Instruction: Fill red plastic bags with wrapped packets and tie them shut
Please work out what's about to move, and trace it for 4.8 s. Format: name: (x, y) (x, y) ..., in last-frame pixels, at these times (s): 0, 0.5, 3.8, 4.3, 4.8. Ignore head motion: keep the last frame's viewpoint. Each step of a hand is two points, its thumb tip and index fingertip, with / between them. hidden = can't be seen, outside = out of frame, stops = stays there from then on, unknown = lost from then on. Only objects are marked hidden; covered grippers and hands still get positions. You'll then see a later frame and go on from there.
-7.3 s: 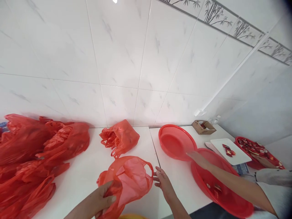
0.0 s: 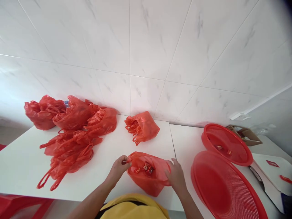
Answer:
red plastic bag: (148, 173) (147, 166) (145, 167) (149, 166) (144, 165)
bunch of wrapped packets: (147, 168) (148, 165) (145, 160) (145, 160) (143, 164)
left hand: (133, 162)/(129, 164) (132, 153)/(129, 157) (143, 136)/(143, 135) (127, 147)/(127, 143) (122, 158)/(128, 150)
right hand: (166, 170)/(165, 161) (170, 159)/(167, 156) (155, 143)/(155, 137) (169, 166)/(173, 163) (166, 163)/(169, 167)

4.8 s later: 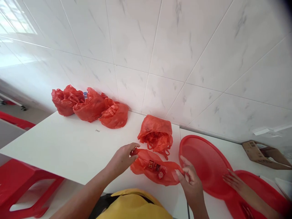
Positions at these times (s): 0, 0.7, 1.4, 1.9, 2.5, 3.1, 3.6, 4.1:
red plastic bag: (155, 168) (145, 186) (152, 180) (154, 170) (151, 167) (141, 170) (90, 142) (90, 142)
red plastic bag: (161, 144) (162, 157) (177, 170) (177, 170) (175, 168) (169, 172) (165, 163) (153, 176)
left hand: (134, 156)/(140, 149) (147, 172)/(150, 168) (149, 163)/(148, 166) (148, 165)/(147, 166) (137, 170)/(141, 157) (129, 166)/(132, 167) (124, 150)/(125, 143) (157, 168)/(155, 165)
right hand: (178, 170)/(181, 176) (147, 169)/(148, 182) (157, 168)/(152, 172) (157, 162)/(154, 158) (174, 164)/(174, 159) (175, 172)/(176, 169) (170, 171)/(167, 169) (154, 180)/(149, 181)

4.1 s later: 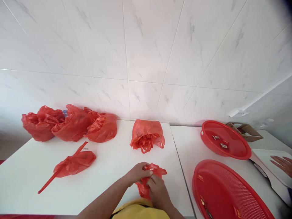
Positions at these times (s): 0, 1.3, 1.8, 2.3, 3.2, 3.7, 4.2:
red plastic bag: (149, 180) (152, 172) (149, 178) (148, 177) (149, 175) (149, 174) (148, 171)
left hand: (152, 172)/(151, 168) (137, 179)/(138, 171) (133, 163)/(132, 165) (132, 165)/(133, 168) (134, 170)/(134, 166) (137, 167)/(137, 165) (135, 165)/(136, 164)
right hand: (152, 185)/(147, 187) (160, 172)/(162, 178) (161, 185)/(160, 177) (167, 165)/(162, 173) (158, 167)/(157, 163) (154, 147)/(154, 145) (152, 139)/(154, 134)

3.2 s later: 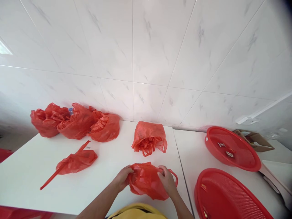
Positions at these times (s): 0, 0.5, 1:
right hand: (159, 172)/(158, 168) (156, 151)/(156, 148) (155, 142)/(156, 137)

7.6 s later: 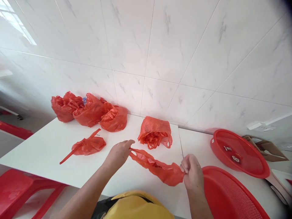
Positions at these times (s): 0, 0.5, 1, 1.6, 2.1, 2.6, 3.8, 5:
red plastic bag: (159, 168) (154, 182) (154, 182) (154, 182) (153, 177) (146, 181) (102, 137) (102, 137)
red plastic bag: hidden hidden hidden hidden hidden hidden (159, 138) (173, 151)
left hand: (130, 150)/(136, 144) (151, 171)/(157, 169) (148, 169)/(148, 170) (148, 174)/(149, 174) (136, 174)/(137, 174) (138, 180)/(141, 176) (148, 137)/(154, 127) (165, 131)/(165, 127)
right hand: (191, 155)/(186, 160) (153, 163)/(153, 176) (157, 168)/(149, 170) (158, 172)/(153, 166) (169, 169)/(168, 167) unknown

